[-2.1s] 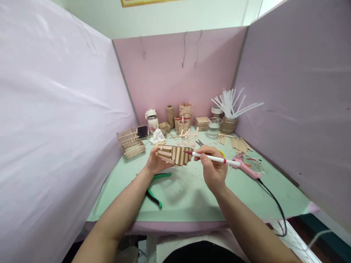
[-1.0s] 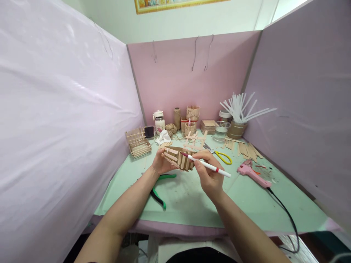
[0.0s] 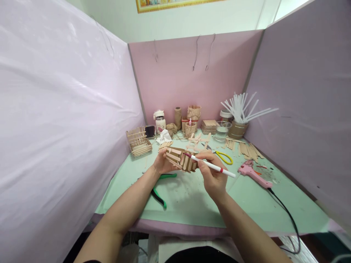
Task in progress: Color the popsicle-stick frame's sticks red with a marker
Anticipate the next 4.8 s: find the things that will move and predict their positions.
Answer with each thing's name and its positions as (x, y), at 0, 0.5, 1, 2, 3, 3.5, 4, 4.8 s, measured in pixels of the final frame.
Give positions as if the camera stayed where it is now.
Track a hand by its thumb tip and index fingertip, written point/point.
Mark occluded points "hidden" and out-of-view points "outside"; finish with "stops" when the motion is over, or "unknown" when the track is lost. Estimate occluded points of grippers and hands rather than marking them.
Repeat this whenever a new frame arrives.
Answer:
right hand: (200, 160)/(195, 159) (200, 162)/(196, 163) (201, 161)/(197, 162) (201, 161)/(197, 162) (200, 165)/(197, 166) (200, 165)/(196, 166) (200, 165)/(197, 167) (201, 163)/(198, 164)

